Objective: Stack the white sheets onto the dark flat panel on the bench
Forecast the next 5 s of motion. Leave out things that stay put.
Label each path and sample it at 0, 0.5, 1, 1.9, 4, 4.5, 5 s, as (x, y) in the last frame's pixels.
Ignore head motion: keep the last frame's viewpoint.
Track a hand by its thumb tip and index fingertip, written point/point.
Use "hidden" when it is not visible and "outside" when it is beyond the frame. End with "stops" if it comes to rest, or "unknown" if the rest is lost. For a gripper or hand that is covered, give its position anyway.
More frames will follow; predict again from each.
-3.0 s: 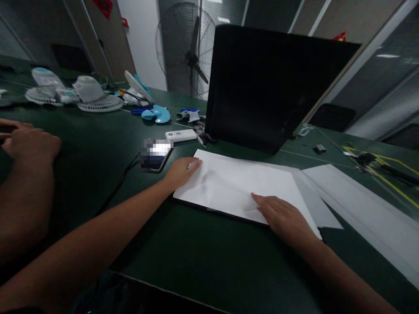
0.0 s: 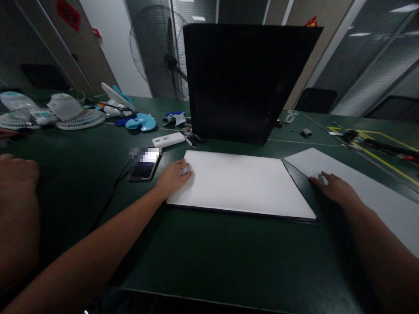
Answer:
translucent white sheet: (363, 190) (365, 194) (251, 180) (237, 183) (248, 199) (323, 249) (363, 223)
left hand: (192, 172)/(191, 167) (191, 172)/(190, 166) (191, 168)/(191, 167) (190, 174)/(190, 164) (216, 239)/(222, 225) (258, 260)/(256, 254) (310, 222)/(328, 226)
right hand: (311, 178)/(321, 177) (315, 170)/(318, 173) (251, 212)/(239, 195) (288, 179)/(297, 180) (321, 208)/(313, 197) unknown

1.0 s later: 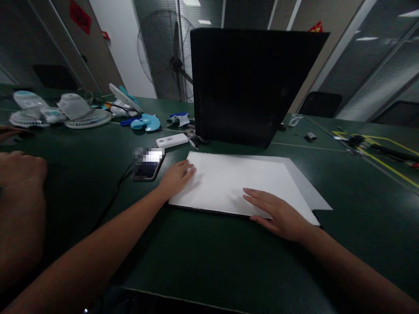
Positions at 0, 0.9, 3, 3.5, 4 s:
translucent white sheet: (255, 183) (240, 186) (251, 202) (329, 258) (372, 232)
left hand: (195, 169)/(195, 168) (193, 175)/(194, 165) (218, 242)/(225, 228) (261, 265)/(259, 259) (315, 228)/(334, 233)
right hand: (254, 215)/(242, 198) (292, 183)/(301, 184) (327, 214)/(318, 203) unknown

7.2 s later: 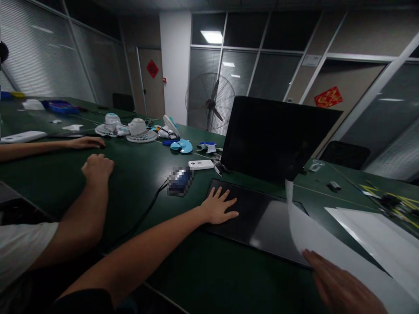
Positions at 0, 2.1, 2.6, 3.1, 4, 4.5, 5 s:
translucent white sheet: (383, 240) (383, 240) (366, 221) (355, 208) (282, 221) (273, 219) (273, 219)
left hand: (239, 214)/(236, 198) (220, 202)/(222, 189) (223, 201)/(219, 187) (225, 194)/(220, 183) (225, 196)/(221, 187) (218, 193)/(220, 188) (219, 194)/(221, 189)

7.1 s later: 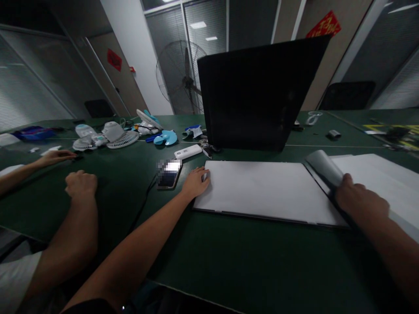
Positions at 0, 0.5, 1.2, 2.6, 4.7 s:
glossy white sheet: (362, 175) (362, 175) hidden hidden (278, 184)
translucent white sheet: (357, 179) (309, 163) (265, 188) (264, 189) hidden
right hand: (340, 185)/(343, 184) (324, 188)/(326, 165) (254, 212)/(246, 200) unknown

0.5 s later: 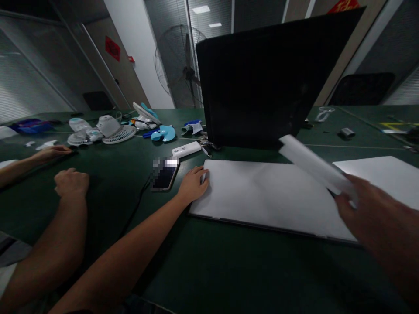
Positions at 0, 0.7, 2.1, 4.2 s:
glossy white sheet: (386, 179) hidden hidden (283, 189)
translucent white sheet: (324, 170) (268, 194) (266, 193) hidden
right hand: (339, 199)/(343, 171) (255, 222)/(247, 207) unknown

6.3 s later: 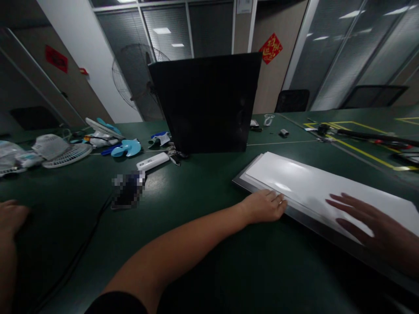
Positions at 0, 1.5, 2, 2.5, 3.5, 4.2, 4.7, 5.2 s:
dark flat panel: (314, 218) (225, 190) (224, 190) (224, 190) hidden hidden hidden hidden
glossy white sheet: (327, 190) hidden hidden hidden (227, 186) stops
translucent white sheet: hidden hidden hidden (303, 159) (303, 159) (303, 159) (306, 163) (296, 138)
left hand: (280, 209)/(286, 202) (200, 222)/(203, 207) (175, 187)/(173, 179) (172, 183)/(173, 179) (180, 189)/(176, 178) (192, 219)/(197, 195) (196, 224)/(202, 194) (193, 216)/(198, 192)

